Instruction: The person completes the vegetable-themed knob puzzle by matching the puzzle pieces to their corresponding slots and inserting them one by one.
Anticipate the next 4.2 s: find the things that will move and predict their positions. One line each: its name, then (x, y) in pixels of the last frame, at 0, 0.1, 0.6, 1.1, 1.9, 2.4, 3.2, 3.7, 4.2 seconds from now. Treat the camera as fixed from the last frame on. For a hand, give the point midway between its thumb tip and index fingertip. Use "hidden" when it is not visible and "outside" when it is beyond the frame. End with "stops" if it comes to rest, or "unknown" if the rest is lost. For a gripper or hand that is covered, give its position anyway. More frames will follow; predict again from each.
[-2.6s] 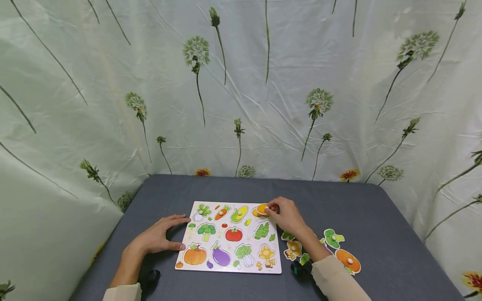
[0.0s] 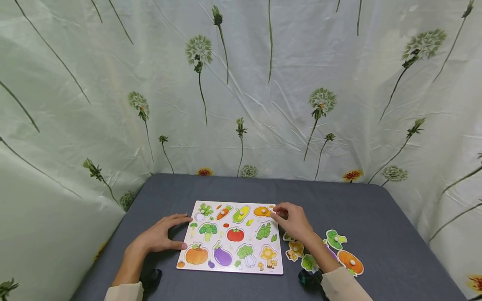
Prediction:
green broccoli puzzle piece: (335, 239) (335, 239) (335, 239) (335, 239) (335, 239) (335, 240) (334, 237) (325, 229) (302, 221)
right hand: (270, 215) (273, 216) (296, 218) (321, 225) (331, 236) (332, 240) (332, 239) (325, 230) (302, 224)

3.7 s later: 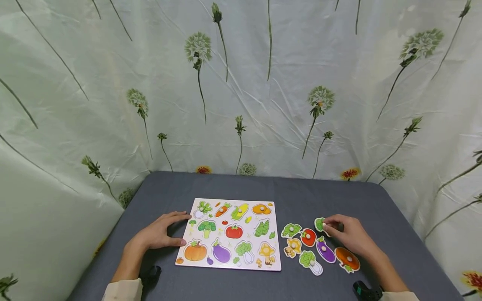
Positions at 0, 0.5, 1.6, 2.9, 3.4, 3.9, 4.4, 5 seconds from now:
green broccoli puzzle piece: (323, 227) (301, 219) (261, 212) (221, 220) (209, 225) (206, 227) stops
right hand: (322, 227) (300, 221) (260, 215) (218, 223) (207, 227) (203, 229) stops

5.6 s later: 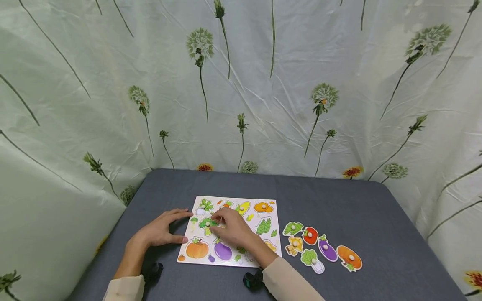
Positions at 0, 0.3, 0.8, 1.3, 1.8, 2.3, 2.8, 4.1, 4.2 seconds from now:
red tomato puzzle piece: (310, 236) (310, 236) (310, 236) (310, 236) (310, 236) (310, 236) (310, 236) (305, 226) (303, 225)
right hand: (208, 226) (218, 222) (235, 220) (261, 220) (290, 221) (304, 229) (306, 237) (304, 229) (302, 228)

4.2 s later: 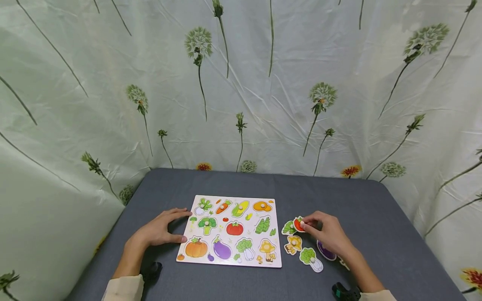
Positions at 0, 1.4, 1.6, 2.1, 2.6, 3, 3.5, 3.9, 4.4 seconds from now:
red tomato puzzle piece: (301, 224) (262, 222) (256, 224) (245, 225) (235, 227) stops
right hand: (301, 227) (260, 225) (254, 226) (242, 228) (233, 229) stops

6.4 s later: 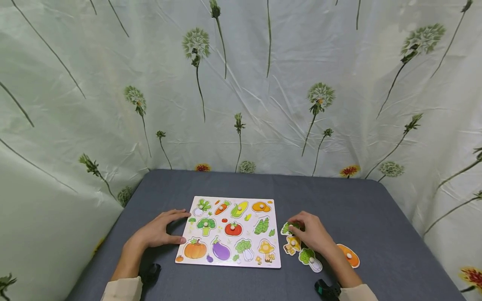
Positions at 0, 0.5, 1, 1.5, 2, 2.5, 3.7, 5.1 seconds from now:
green pea pod puzzle piece: (291, 228) (290, 228) (290, 223) (289, 220) (282, 220) (275, 221) (262, 225) (261, 225)
right hand: (287, 228) (288, 229) (289, 225) (289, 224) (281, 224) (273, 225) (261, 228) (259, 227)

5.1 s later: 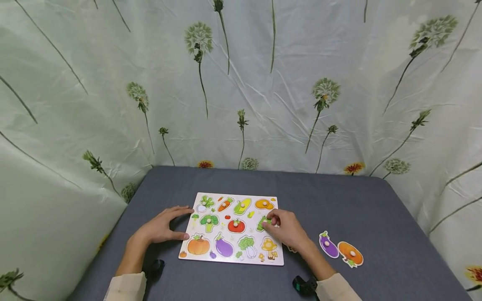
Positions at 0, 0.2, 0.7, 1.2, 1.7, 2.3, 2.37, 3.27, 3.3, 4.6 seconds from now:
orange pumpkin puzzle piece: (350, 253) (350, 253) (350, 253) (350, 253) (350, 253) (350, 253) (350, 253) (350, 253) (350, 253) (336, 245)
right hand: (262, 225) (264, 225) (287, 227) (318, 234) (332, 247) (336, 250) (336, 250) (347, 255) (348, 256) (334, 250)

